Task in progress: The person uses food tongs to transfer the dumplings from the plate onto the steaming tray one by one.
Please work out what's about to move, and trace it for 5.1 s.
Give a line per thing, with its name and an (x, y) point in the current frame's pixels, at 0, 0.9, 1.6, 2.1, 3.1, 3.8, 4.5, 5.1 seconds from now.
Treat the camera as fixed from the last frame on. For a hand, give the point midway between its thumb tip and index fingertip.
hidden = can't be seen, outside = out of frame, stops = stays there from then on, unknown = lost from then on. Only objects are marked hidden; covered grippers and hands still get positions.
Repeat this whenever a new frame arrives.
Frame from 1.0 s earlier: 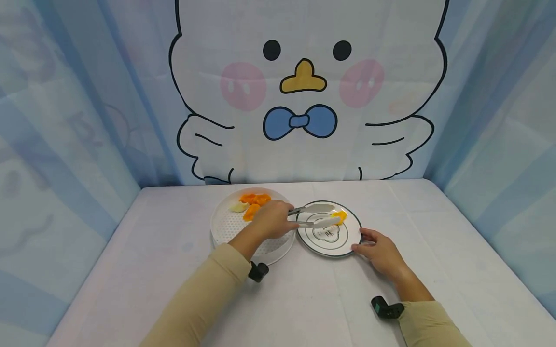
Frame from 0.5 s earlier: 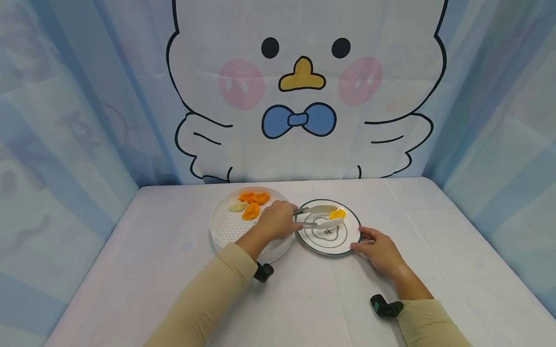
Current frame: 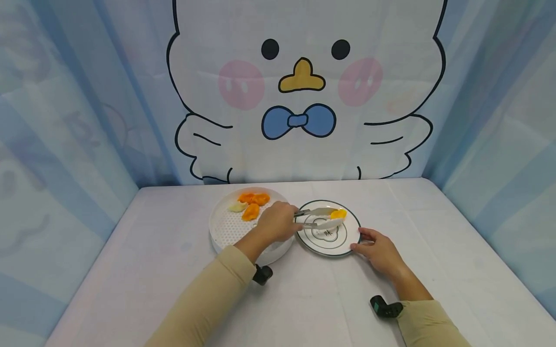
metal food tongs: (315, 218) (285, 211) (261, 206) (249, 208) (248, 212) (244, 211) (242, 209) (248, 201)
yellow dumpling: (338, 214) (310, 204) (287, 197) (275, 198) (273, 203) (269, 201) (267, 205) (267, 205)
left hand: (301, 220) (271, 215) (247, 212) (236, 214) (236, 218) (232, 217) (230, 213) (236, 208)

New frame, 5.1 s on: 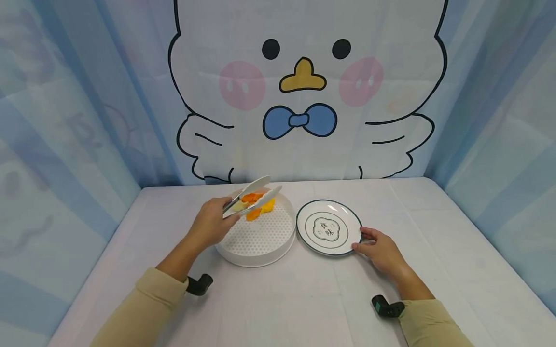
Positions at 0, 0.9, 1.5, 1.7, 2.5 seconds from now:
metal food tongs: (249, 200) (278, 211) (300, 228) (306, 230) (311, 246)
left hand: (238, 207) (266, 225) (289, 241) (295, 246) (303, 261)

